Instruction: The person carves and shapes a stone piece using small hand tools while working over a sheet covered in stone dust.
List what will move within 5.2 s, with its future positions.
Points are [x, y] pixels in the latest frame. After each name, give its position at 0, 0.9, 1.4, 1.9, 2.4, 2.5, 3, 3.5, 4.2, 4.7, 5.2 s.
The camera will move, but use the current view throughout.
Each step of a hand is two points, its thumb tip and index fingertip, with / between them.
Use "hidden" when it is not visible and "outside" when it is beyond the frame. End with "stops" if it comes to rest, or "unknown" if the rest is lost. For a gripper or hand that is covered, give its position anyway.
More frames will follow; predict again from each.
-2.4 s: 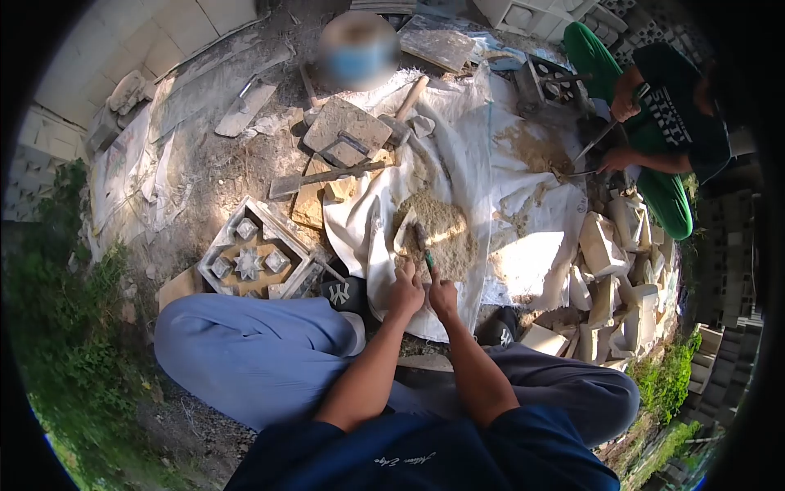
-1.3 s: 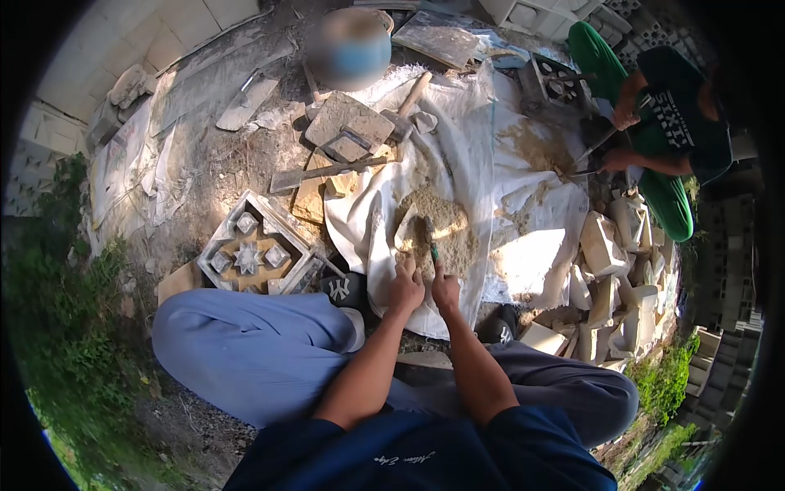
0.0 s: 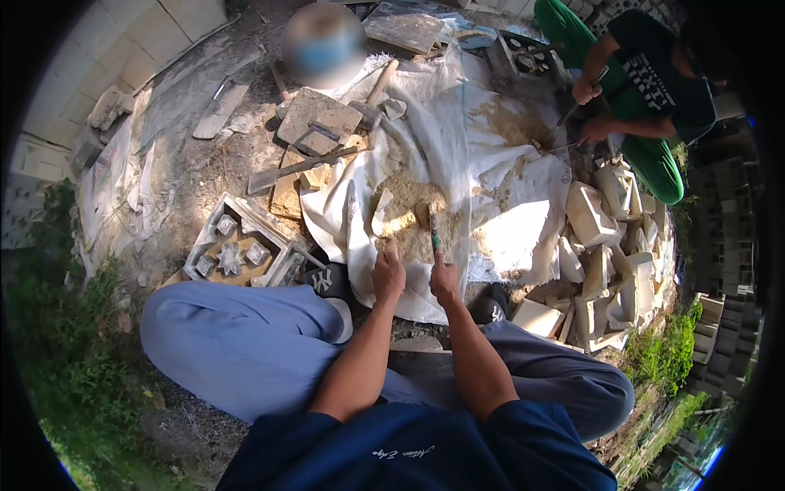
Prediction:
small green-handled scraper: [434, 231] [441, 218] [441, 218] [443, 219] [430, 218] [428, 217] [375, 234] stops
wooden-handled metal trowel: [383, 222] [435, 225] [478, 225] [490, 232] [482, 211] [478, 210] [442, 242] [442, 245] [454, 202] [421, 220] [430, 233]
left hand: [391, 248]/[391, 257] [422, 250]/[419, 242] [424, 247]/[422, 249] [462, 242]/[444, 247] [430, 245]/[418, 248] [423, 239]/[412, 243] [375, 252]/[370, 264] [381, 254]/[377, 272] [378, 252]/[378, 270] [374, 252]/[382, 270] [372, 249]/[377, 267]
right hand: [441, 248]/[435, 274] [427, 230]/[420, 234] [477, 226]/[472, 222] [481, 238]/[480, 227] [472, 234]/[470, 231] [465, 234]/[463, 233] [430, 249]/[425, 261] [432, 255]/[428, 264] [450, 215]/[451, 221] [421, 241]/[422, 245] [421, 257]/[429, 262]

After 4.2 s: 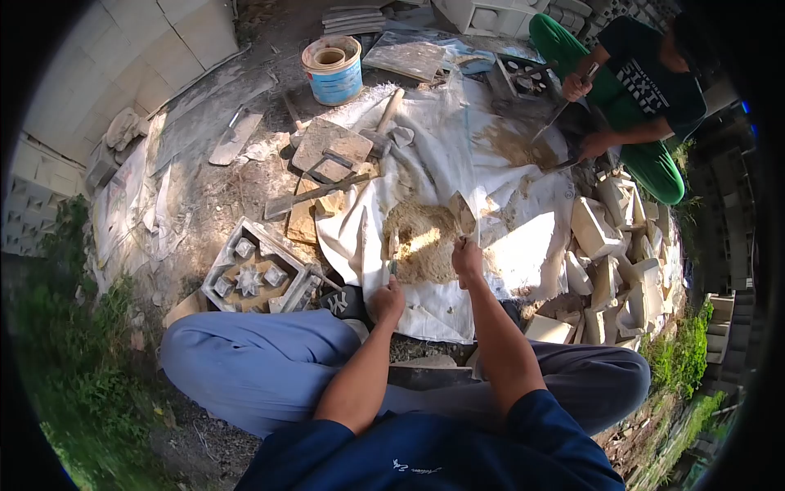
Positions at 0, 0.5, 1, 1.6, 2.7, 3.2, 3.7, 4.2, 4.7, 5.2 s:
small green-handled scraper: [394, 254] [391, 254] [390, 256] [379, 257] [385, 258] [399, 249] [399, 251] [418, 251] [426, 248] [429, 254]
wooden-handled metal trowel: [462, 223] [432, 242] [441, 254] [409, 291] [462, 250] [444, 251] [449, 249] [451, 247] [455, 245] [461, 245]
left hand: [392, 274]/[392, 292] [388, 274]/[396, 291] [386, 271]/[391, 289] [373, 273]/[379, 289] [382, 273]/[385, 288] [395, 266]/[393, 277] [400, 268]/[398, 278] [411, 270]/[404, 280] [415, 268]/[403, 272] [419, 275]/[407, 277]
right hand: [460, 236]/[460, 242] [432, 262]/[434, 266] [434, 277]/[441, 282] [424, 307]/[432, 313] [454, 268]/[461, 285] [438, 261]/[431, 278] [444, 264]/[444, 282] [449, 265]/[446, 283] [454, 263]/[451, 283] [461, 258]/[455, 278]

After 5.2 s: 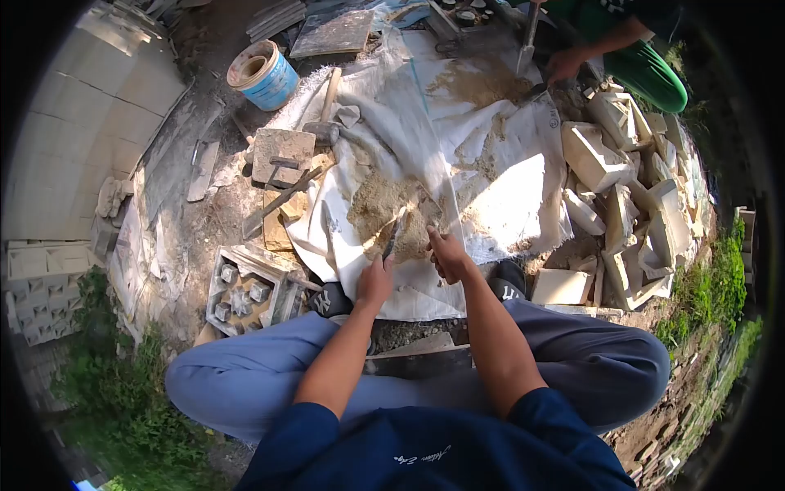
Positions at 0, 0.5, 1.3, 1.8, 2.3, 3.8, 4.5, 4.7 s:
small green-handled scraper: [394, 234] [397, 236] [406, 237] [416, 237] [401, 239] [390, 227] stops
left hand: [392, 257]/[382, 261] [395, 260]/[386, 266] [402, 262]/[394, 267] [408, 255]/[400, 260] [397, 255]/[387, 262] [385, 248]/[378, 255] stops

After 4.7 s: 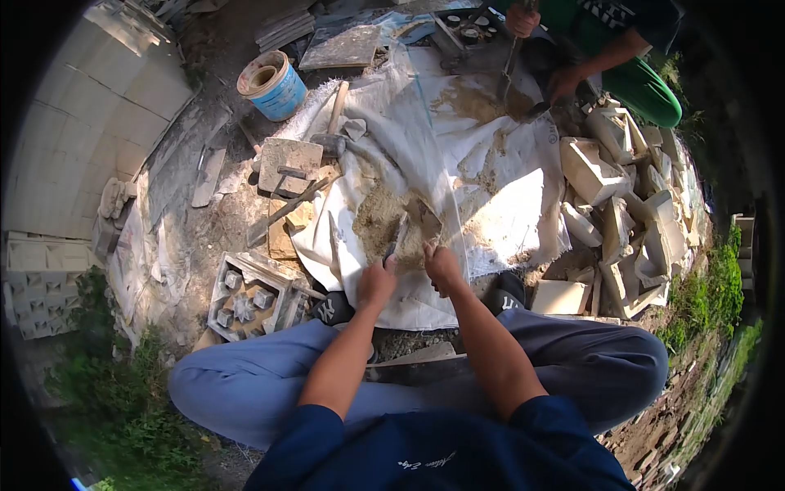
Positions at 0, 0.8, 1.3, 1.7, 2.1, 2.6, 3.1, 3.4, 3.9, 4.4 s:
small green-handled scraper: [396, 238] [380, 239] [349, 255] [357, 258] [352, 259] [355, 258] [358, 255] [366, 258] [384, 244] [386, 237]
wooden-handled metal trowel: [428, 227] [429, 227] [394, 277] [390, 275] [396, 264] [388, 255] [439, 223] [425, 227] stops
left hand: [392, 257]/[382, 265] [378, 259]/[375, 270] [353, 269]/[356, 283] [358, 274]/[359, 287] [354, 273]/[358, 287] [354, 272]/[358, 286] [358, 274]/[359, 288] [368, 276]/[369, 290] [380, 266]/[377, 279] [383, 260]/[375, 264]
right hand: [427, 239]/[433, 261] [424, 245]/[428, 261] [415, 294]/[425, 297] [410, 295]/[421, 297] [412, 288]/[424, 293] [404, 275]/[419, 282] [437, 244]/[443, 252] [423, 246]/[426, 252] [422, 253]/[427, 258] [425, 250]/[429, 258]

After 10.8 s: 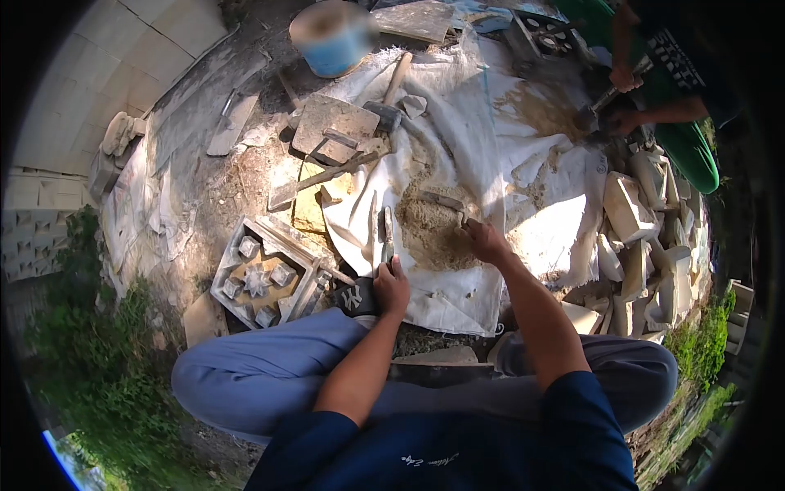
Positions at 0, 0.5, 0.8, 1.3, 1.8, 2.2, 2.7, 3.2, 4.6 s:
small green-handled scraper: [389, 236] [381, 236] [384, 236] [390, 232] [407, 234] [396, 242] [404, 242] [398, 241] [390, 232]
wooden-handled metal trowel: [446, 204] [434, 198] [490, 206] [477, 230] [456, 219] [455, 206] [457, 238] [429, 167] [441, 204]
right hand: [462, 229]/[470, 229] [457, 214]/[465, 212] [490, 229]/[496, 236] [465, 250]/[462, 263] [450, 244]/[453, 251] [456, 226]/[463, 235] [449, 253]/[450, 272] [445, 187]/[457, 192] [447, 237]/[455, 232]

